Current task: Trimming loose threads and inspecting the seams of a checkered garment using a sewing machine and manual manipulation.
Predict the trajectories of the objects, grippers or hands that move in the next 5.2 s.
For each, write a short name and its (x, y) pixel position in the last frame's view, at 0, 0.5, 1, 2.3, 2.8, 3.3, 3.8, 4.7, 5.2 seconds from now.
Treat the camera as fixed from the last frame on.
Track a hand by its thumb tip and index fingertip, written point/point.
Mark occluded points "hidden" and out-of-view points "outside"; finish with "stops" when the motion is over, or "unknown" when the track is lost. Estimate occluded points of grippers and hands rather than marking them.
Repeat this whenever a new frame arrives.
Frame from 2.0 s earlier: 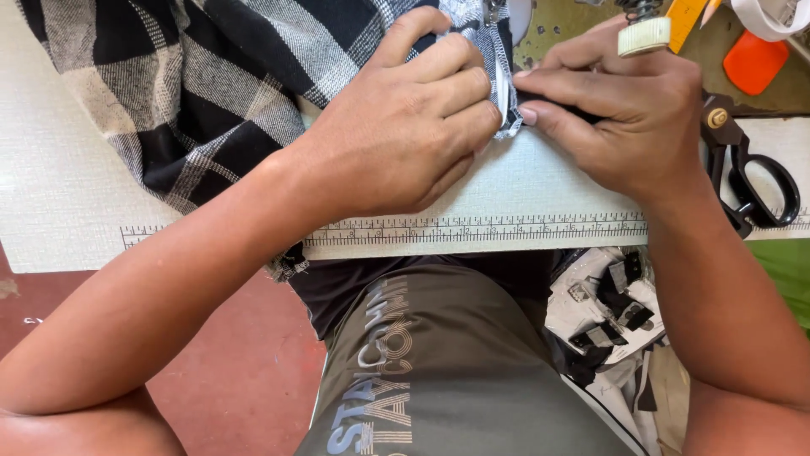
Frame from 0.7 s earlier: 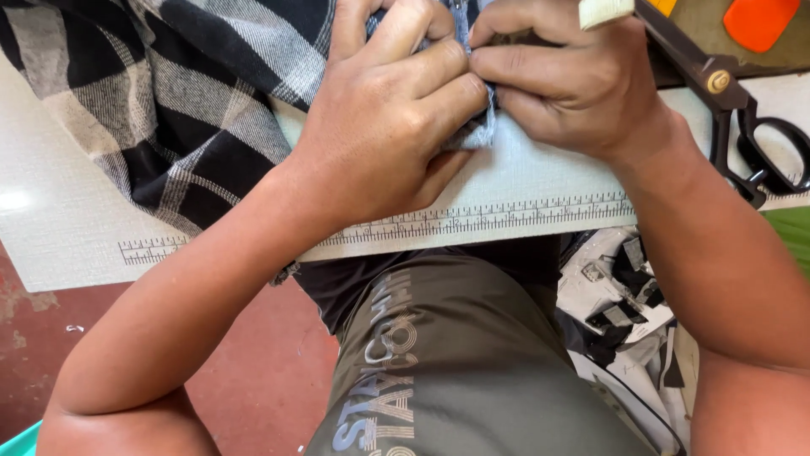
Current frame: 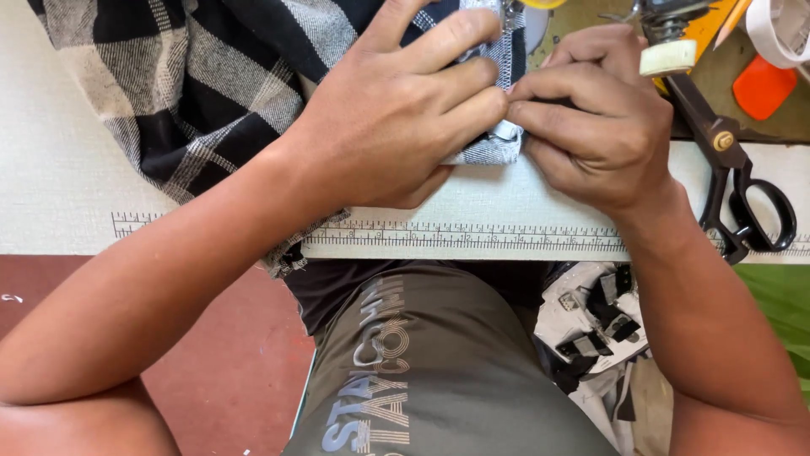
black and white checkered garment: (253, 76) (246, 94) (247, 97) (252, 60) (259, 74) (244, 80) (240, 49) (325, 202) (281, 194)
left hand: (457, 137)/(469, 106) (454, 147)/(472, 80) (474, 153)/(477, 82) (462, 165)/(511, 38) (464, 164)/(496, 50) (473, 154)/(500, 56) (481, 139)/(494, 38) (493, 120)/(475, 107) (465, 124)/(468, 101)
right hand: (523, 92)/(506, 109) (500, 100)/(493, 112) (508, 97)/(503, 112) (505, 126)/(497, 121) (505, 119)/(500, 117) (510, 108)/(502, 111) (511, 95)/(501, 102) (541, 131)/(557, 117) (500, 161)/(491, 118)

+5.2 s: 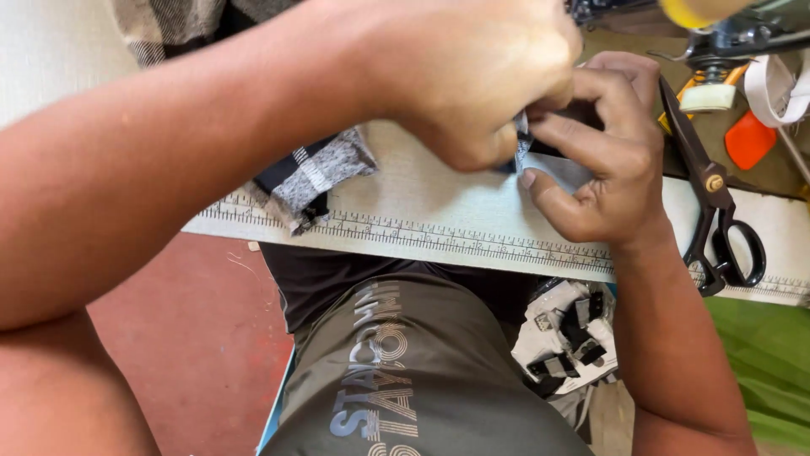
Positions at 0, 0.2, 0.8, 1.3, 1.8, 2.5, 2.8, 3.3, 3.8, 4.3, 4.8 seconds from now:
black and white checkered garment: (304, 171) (277, 21) (304, 56) (315, 47) (332, 43) (313, 31) (314, 38) (326, 47) (316, 45) (307, 40) (283, 32)
white elastic band: hidden (529, 129) (536, 112) hidden hidden (527, 128) (526, 125) (521, 123) (516, 121) hidden hidden
left hand: (494, 126)/(499, 106) (468, 138)/(491, 118) (524, 101)/(505, 117) (531, 135)/(517, 140) (539, 127)/(514, 140) (490, 166)/(516, 89) (485, 163)/(522, 85) (483, 158)/(525, 78) (482, 152)/(542, 60) (484, 148)/(507, 72) (485, 136)/(496, 70)
right hand: (525, 164)/(521, 123) (512, 163)/(534, 138) (506, 166)/(539, 147) (549, 141)/(553, 149) (565, 129)/(547, 118) (545, 112)/(541, 114) (548, 112)/(541, 114) (551, 120)/(535, 118) (547, 118)/(533, 119) (544, 108)/(528, 115) (547, 98)/(528, 102)

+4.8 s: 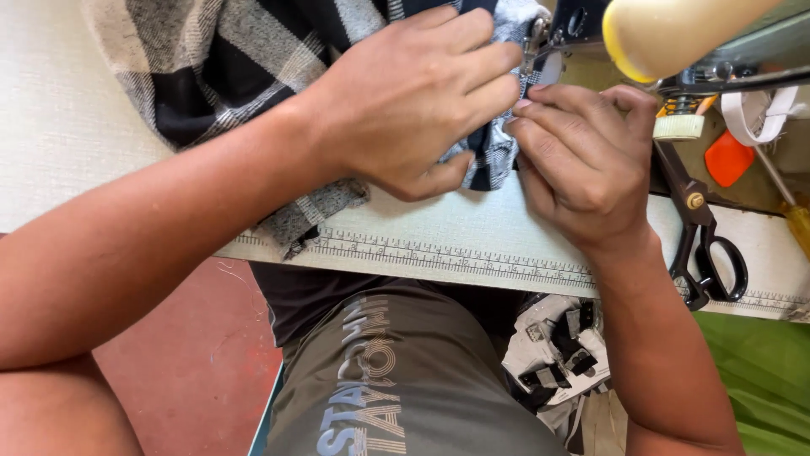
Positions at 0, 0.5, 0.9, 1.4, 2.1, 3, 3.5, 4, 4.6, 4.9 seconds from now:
black and white checkered garment: (266, 63) (230, 40) (290, 148) (298, 124) (303, 99) (286, 29) (302, 54) (301, 68) (304, 74) (310, 75)
white elastic band: hidden hidden hidden (534, 145) (526, 161) (533, 137) (537, 124) (533, 120) (526, 128) (527, 120)
left hand: (469, 163)/(478, 101) (491, 108)/(483, 104) (484, 72)/(482, 64) (488, 84)/(498, 66) (489, 76)/(502, 63) (525, 150)/(505, 129) (514, 139)/(512, 137) (524, 136)/(533, 115) (484, 182)/(495, 148) (486, 184)/(507, 139)
right hand: (528, 129)/(510, 131) (523, 148)/(515, 135) (521, 130)/(522, 123) (530, 172)/(539, 176) (538, 223)/(532, 210) (500, 176)/(526, 169) (545, 147)/(558, 128) (552, 137)/(558, 139) (533, 155)/(544, 129) (544, 159)/(542, 123)

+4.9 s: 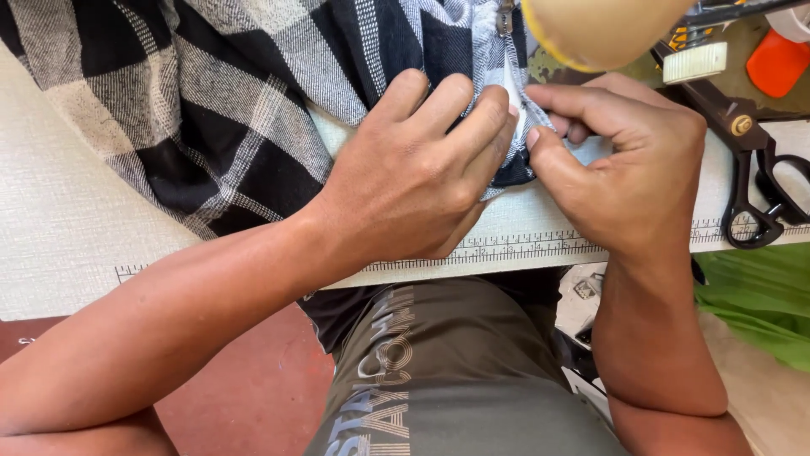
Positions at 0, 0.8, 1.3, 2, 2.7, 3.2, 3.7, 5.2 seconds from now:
black and white checkered garment: (266, 101) (258, 99) (250, 95) (244, 95) (249, 113) (251, 98) (230, 67) (247, 115)
left hand: (480, 169)/(491, 115) (536, 157)/(509, 128) (523, 153)/(505, 87) (460, 164)/(485, 67) (453, 161)/(474, 72) (459, 142)/(474, 64) (478, 145)/(484, 36) (464, 163)/(472, 93)
right hand: (542, 123)/(531, 84) (552, 116)/(512, 93) (529, 98)/(514, 93) (543, 113)/(509, 99) (545, 116)/(513, 111) (526, 115)/(508, 110) (534, 97)/(508, 82) (531, 86)/(515, 60)

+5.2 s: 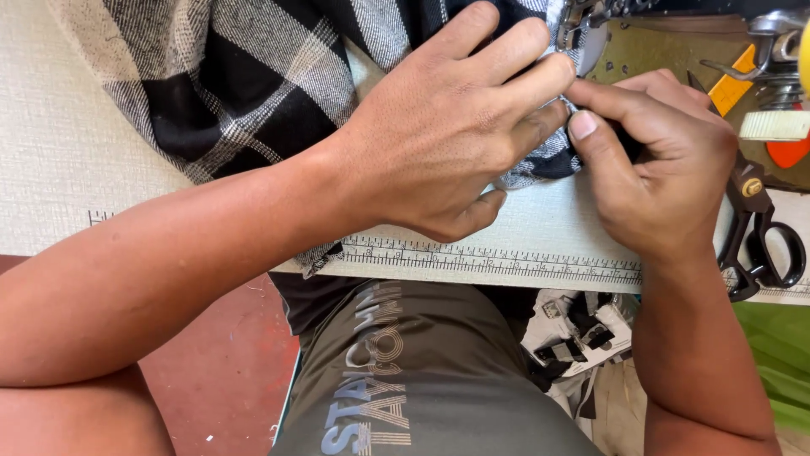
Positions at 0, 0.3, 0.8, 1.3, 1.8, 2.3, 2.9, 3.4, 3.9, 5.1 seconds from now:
black and white checkered garment: (278, 76) (273, 69) (286, 65) (274, 80) (272, 80) (275, 64) (290, 28) (294, 21) outside (324, 145)
left hand: (499, 176)/(525, 108) (504, 197)/(515, 107) (501, 183)/(522, 94) (492, 197)/(532, 100) (486, 190)/(520, 107) (578, 146)/(561, 107) (504, 175)/(555, 73) (502, 156)/(525, 83) (505, 143)/(560, 44) (519, 22)/(483, 2)
right hand: (578, 112)/(569, 83) (558, 175)/(563, 89) (566, 172)/(572, 93) (585, 104)/(580, 99) (574, 98)/(566, 96) (560, 124)/(578, 114) (598, 121)/(564, 99) (603, 108)/(580, 117) (611, 122)/(621, 162) (605, 90)/(586, 36)

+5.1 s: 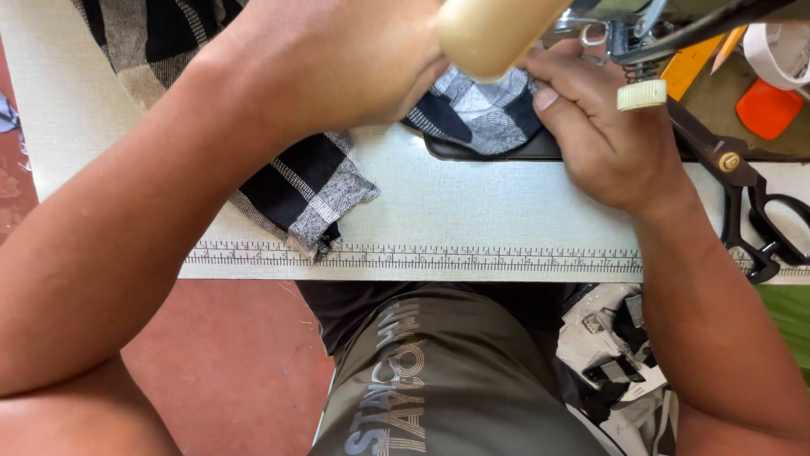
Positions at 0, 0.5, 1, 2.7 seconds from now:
black and white checkered garment: (310, 171) (293, 146) (299, 172) (289, 81)
white elastic band: hidden (518, 111) hidden (525, 165)
left hand: (447, 55)/(414, 46) (423, 58)/(415, 34) (447, 92)/(423, 69) unknown
right hand: (541, 95)/(515, 55) (516, 122)/(525, 100) (521, 115)/(518, 107) (538, 234)/(535, 232)

